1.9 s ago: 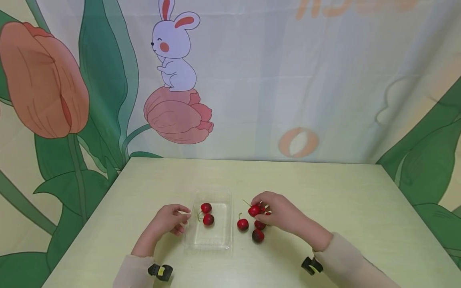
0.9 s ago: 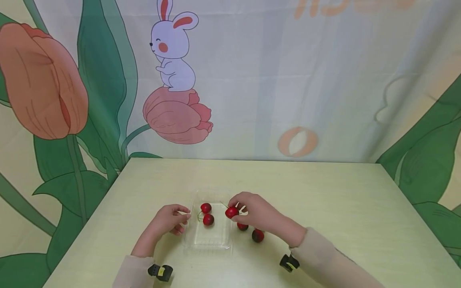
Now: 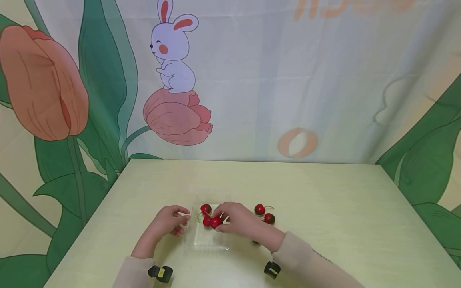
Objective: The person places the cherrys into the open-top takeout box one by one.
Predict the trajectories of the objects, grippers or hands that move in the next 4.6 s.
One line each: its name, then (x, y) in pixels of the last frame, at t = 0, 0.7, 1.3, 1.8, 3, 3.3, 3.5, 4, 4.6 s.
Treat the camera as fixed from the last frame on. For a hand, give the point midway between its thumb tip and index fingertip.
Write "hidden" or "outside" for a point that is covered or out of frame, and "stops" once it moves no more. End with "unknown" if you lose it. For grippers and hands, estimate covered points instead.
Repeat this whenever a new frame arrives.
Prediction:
red cherry: (217, 222) (208, 229) (207, 231) (207, 231) (205, 230) stops
right hand: (216, 218) (209, 224) stops

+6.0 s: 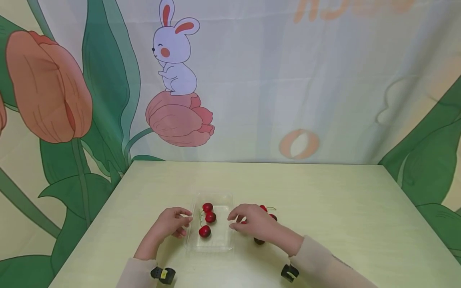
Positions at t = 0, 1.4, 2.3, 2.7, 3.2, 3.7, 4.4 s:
right hand: (231, 217) (258, 208) (267, 213) stops

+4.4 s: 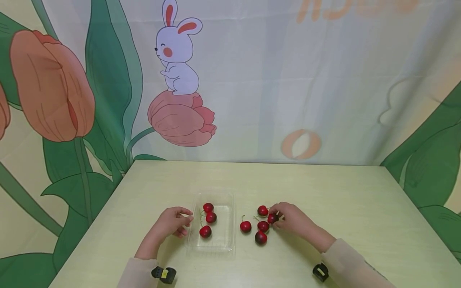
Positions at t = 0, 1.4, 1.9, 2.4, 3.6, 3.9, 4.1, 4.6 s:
dark red cherry: (273, 218) (263, 215) (254, 214) (247, 216) (222, 221) (219, 221) (217, 221) (215, 223)
right hand: (268, 214) (260, 211) (252, 211) (245, 211) (221, 216) (219, 216) (218, 217) (215, 219)

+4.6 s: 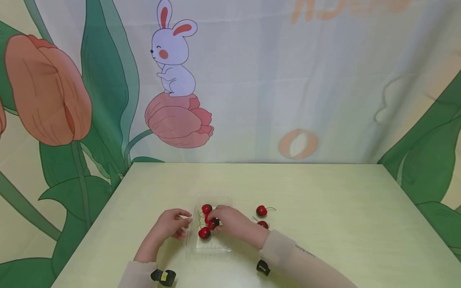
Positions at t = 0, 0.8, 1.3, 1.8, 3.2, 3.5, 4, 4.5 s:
right hand: (214, 220) (212, 224) (212, 225) (212, 224) (213, 222) (214, 218) (222, 215) (237, 211)

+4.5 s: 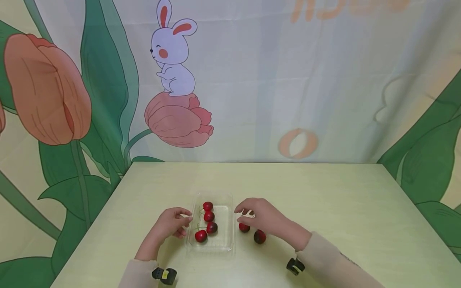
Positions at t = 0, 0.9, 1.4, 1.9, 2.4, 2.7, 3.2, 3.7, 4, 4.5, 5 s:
red cherry: (261, 210) (261, 210) (261, 210) (261, 210) (261, 209) (261, 209) (261, 210) (261, 207) (259, 205) (254, 205) (240, 209)
right hand: (237, 211) (258, 204) (261, 204) (259, 205) (258, 205) (258, 205) (258, 206) (258, 204) (256, 202) (252, 202) (240, 205)

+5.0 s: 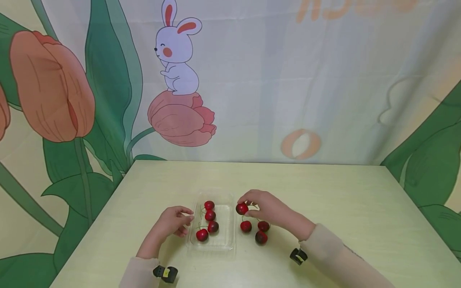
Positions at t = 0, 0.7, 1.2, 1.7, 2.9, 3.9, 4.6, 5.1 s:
red cherry: (242, 209) (220, 220) (212, 226) (208, 232) (206, 239) stops
right hand: (242, 205) (220, 215) (214, 220) (210, 227) (208, 234) stops

